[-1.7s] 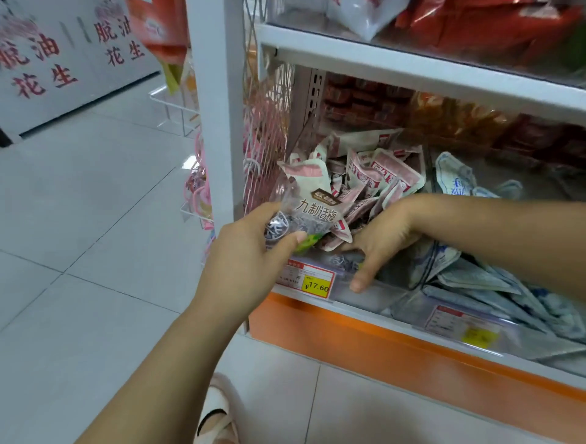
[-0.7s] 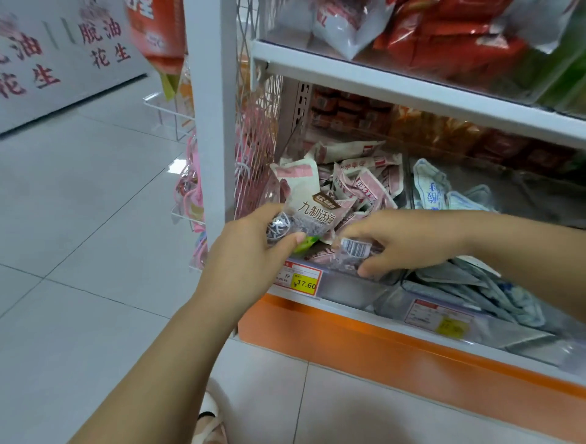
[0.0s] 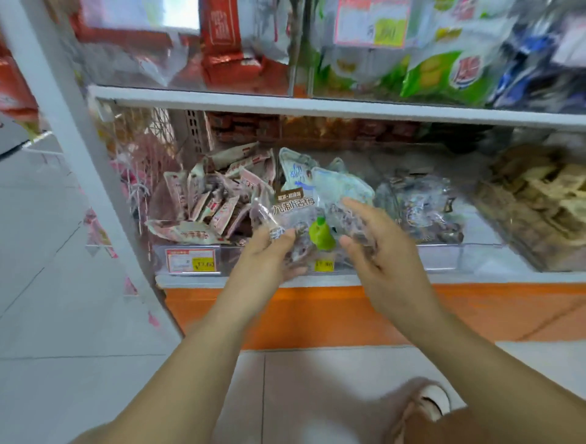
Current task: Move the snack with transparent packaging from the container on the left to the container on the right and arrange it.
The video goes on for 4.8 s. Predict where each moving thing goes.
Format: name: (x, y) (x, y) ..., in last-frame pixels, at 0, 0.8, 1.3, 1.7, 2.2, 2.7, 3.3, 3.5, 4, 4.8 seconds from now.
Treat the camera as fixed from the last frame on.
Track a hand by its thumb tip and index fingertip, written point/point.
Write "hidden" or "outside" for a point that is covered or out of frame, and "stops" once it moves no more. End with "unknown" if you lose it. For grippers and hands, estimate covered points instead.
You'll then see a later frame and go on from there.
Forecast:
clear plum snack packet: (295, 220) (496, 231) (549, 240) (543, 240) (480, 246) (558, 206) (565, 203) (583, 203) (517, 218) (547, 206)
clear plum snack packet: (350, 224) (529, 232) hidden hidden hidden hidden hidden hidden hidden hidden
clear plum snack packet: hidden hidden hidden hidden hidden (450, 201) (466, 186) (465, 184) (458, 207) hidden
left hand: (294, 230)/(302, 223) (519, 258)/(483, 213) (512, 257)/(529, 208) (570, 247)/(525, 203) (472, 248)/(479, 222) (434, 190)/(449, 176) (446, 164)/(442, 163) (452, 161)/(439, 169) (472, 172)/(449, 191) (548, 203)/(528, 183)
right hand: (341, 235)/(338, 197) (514, 238)/(537, 204) (571, 236)/(538, 215) (562, 237)/(535, 212) (489, 261)/(471, 225) (537, 210)/(563, 199) (548, 210)/(554, 205) outside/(544, 209) (529, 223)/(505, 212) (549, 215)/(533, 191)

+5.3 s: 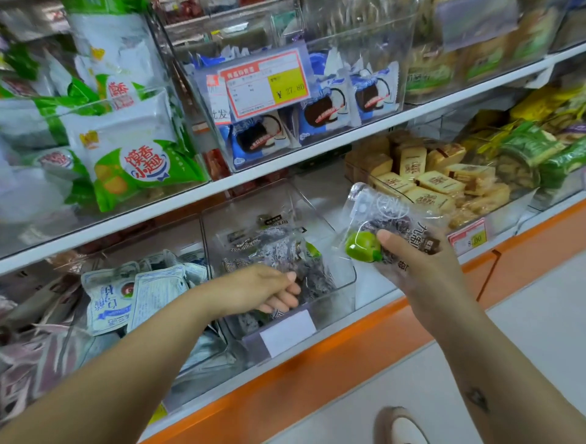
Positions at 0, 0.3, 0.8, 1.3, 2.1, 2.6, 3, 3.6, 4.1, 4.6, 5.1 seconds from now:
clear plum snack packet: (389, 231) (372, 236) (368, 240) (364, 242) (315, 271) (304, 286) (314, 286) hidden hidden hidden hidden
clear plum snack packet: hidden hidden hidden hidden hidden hidden hidden hidden (263, 305) (247, 302) (231, 293)
left hand: (295, 276)/(301, 297) (307, 263)/(310, 311) (286, 240)/(304, 265) (312, 256)/(320, 303) (294, 220)/(304, 260) (297, 261)/(313, 258) (311, 298)/(318, 267) (348, 269)/(328, 259) (237, 291)/(264, 284) (214, 309)/(237, 301) (232, 308)/(211, 268)
right hand: (378, 238)/(393, 216) (364, 245)/(375, 222) (353, 248)/(378, 224) (346, 253)/(369, 227) (333, 286)/(295, 259) (319, 304)/(289, 277) (333, 283)/(317, 268) (357, 278)/(339, 275) (272, 301)/(264, 299) (258, 281)/(256, 284) (257, 276)/(252, 281)

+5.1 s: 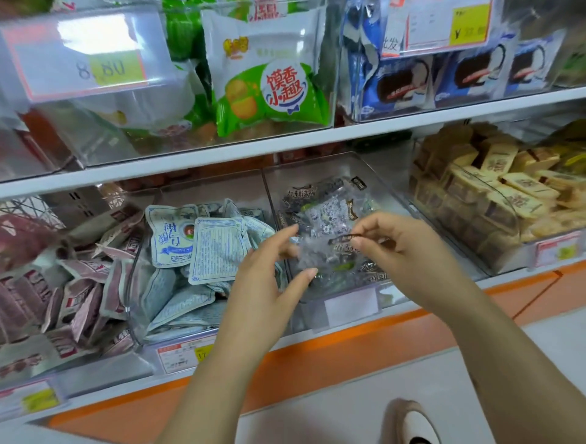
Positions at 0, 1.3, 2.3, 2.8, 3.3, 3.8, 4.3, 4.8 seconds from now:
clear plum snack packet: (322, 252) (224, 234) (232, 232) (266, 261) hidden hidden hidden hidden
clear plum snack packet: hidden (314, 263) (323, 246) (300, 263) (296, 267) (233, 234) (233, 234) (238, 237)
left hand: (319, 267)/(310, 221) (241, 242)/(219, 219) (245, 235)/(217, 212) (247, 235)/(276, 237) (296, 286)/(293, 236) (250, 235)/(220, 209) (241, 239)/(222, 211) (248, 238)/(233, 216)
right hand: (348, 239)/(348, 244) (311, 262)/(307, 268) (320, 249)/(332, 240) (323, 268)/(289, 244) (309, 267)/(312, 228) (336, 223)/(331, 216) (319, 241)/(308, 236) (314, 289)/(304, 259)

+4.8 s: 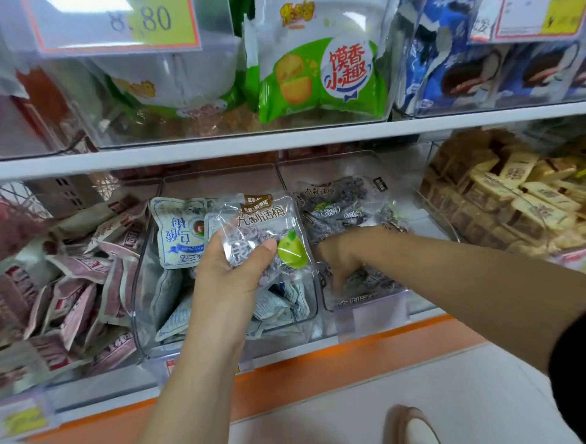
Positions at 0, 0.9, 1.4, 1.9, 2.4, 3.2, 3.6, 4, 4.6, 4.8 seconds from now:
clear plum snack packet: (263, 238) (260, 240) (261, 239) (260, 239) (264, 244) (352, 272) (386, 222) (356, 229) (355, 259) (365, 246)
clear plum snack packet: (341, 275) (339, 260) (340, 251) (347, 249) (346, 247) (350, 258) (353, 266) stops
left hand: (279, 241)/(254, 213) (276, 241)/(256, 216) (275, 241)/(254, 213) (269, 244)/(250, 213) (279, 247)/(256, 216) (371, 302)/(353, 229) (316, 261)/(326, 233) (307, 267)/(323, 245) (306, 265)/(322, 244) (318, 265)/(335, 243)
right hand: (331, 295)/(317, 262) (341, 253)/(321, 256) (338, 253)/(319, 240) (345, 233)/(331, 230) (351, 233)/(345, 232) (376, 306)/(341, 259) (400, 239)/(392, 206) (362, 239)/(350, 211) (340, 280)/(324, 251) (407, 211)/(403, 202)

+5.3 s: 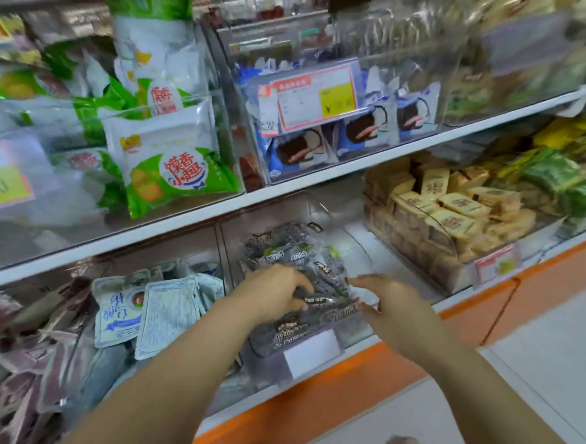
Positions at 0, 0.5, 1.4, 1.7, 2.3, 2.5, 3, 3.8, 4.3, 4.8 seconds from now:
clear plum snack packet: (319, 273) (323, 283) (320, 275) (327, 278) (324, 271) (324, 271) (325, 273) (322, 279) (324, 290) (325, 289)
left hand: (306, 304)/(314, 287) (325, 259)/(317, 266) (312, 268)/(321, 252) (326, 268)/(323, 269) (327, 281)/(329, 295) (305, 278)/(317, 277) (328, 262)/(326, 253) (313, 274)/(314, 273) (329, 270)/(328, 275) (334, 253)/(339, 245)
right hand: (358, 296)/(340, 272) (366, 307)/(340, 294) (374, 321)/(340, 293) (366, 322)/(339, 295) (363, 315)/(337, 265) (365, 319)/(339, 277) (359, 319)/(338, 278) (358, 320)/(339, 278) (359, 321)/(337, 278) (359, 306)/(334, 269)

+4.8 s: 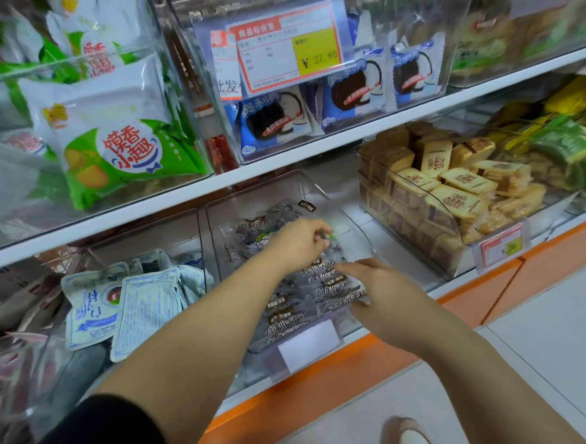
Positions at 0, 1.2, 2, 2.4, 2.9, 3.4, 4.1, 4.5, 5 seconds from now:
clear plum snack packet: (322, 244) (283, 300) (113, 298) (135, 293) (181, 323) hidden hidden hidden hidden
clear plum snack packet: hidden hidden (261, 268) (255, 263) (285, 328) (218, 344) (151, 299) (153, 302) (141, 304)
clear plum snack packet: hidden hidden (277, 229) (277, 229) (277, 229) (277, 229) (285, 226) (276, 236) (266, 255)
left hand: (327, 238)/(332, 230) (274, 303)/(269, 248) (125, 305)/(125, 303) (129, 298)/(116, 297) (181, 312)/(181, 289) (221, 347)/(212, 318) (120, 295)/(110, 294) (127, 297)/(107, 301) (110, 301)/(104, 297)
right hand: (353, 297)/(326, 256) (280, 297)/(279, 287) (253, 275)/(253, 276) (260, 241)/(264, 252) (304, 271)/(302, 288) (280, 277)/(273, 285) (293, 251)/(304, 252) (290, 211)/(298, 222) (305, 236)/(286, 233)

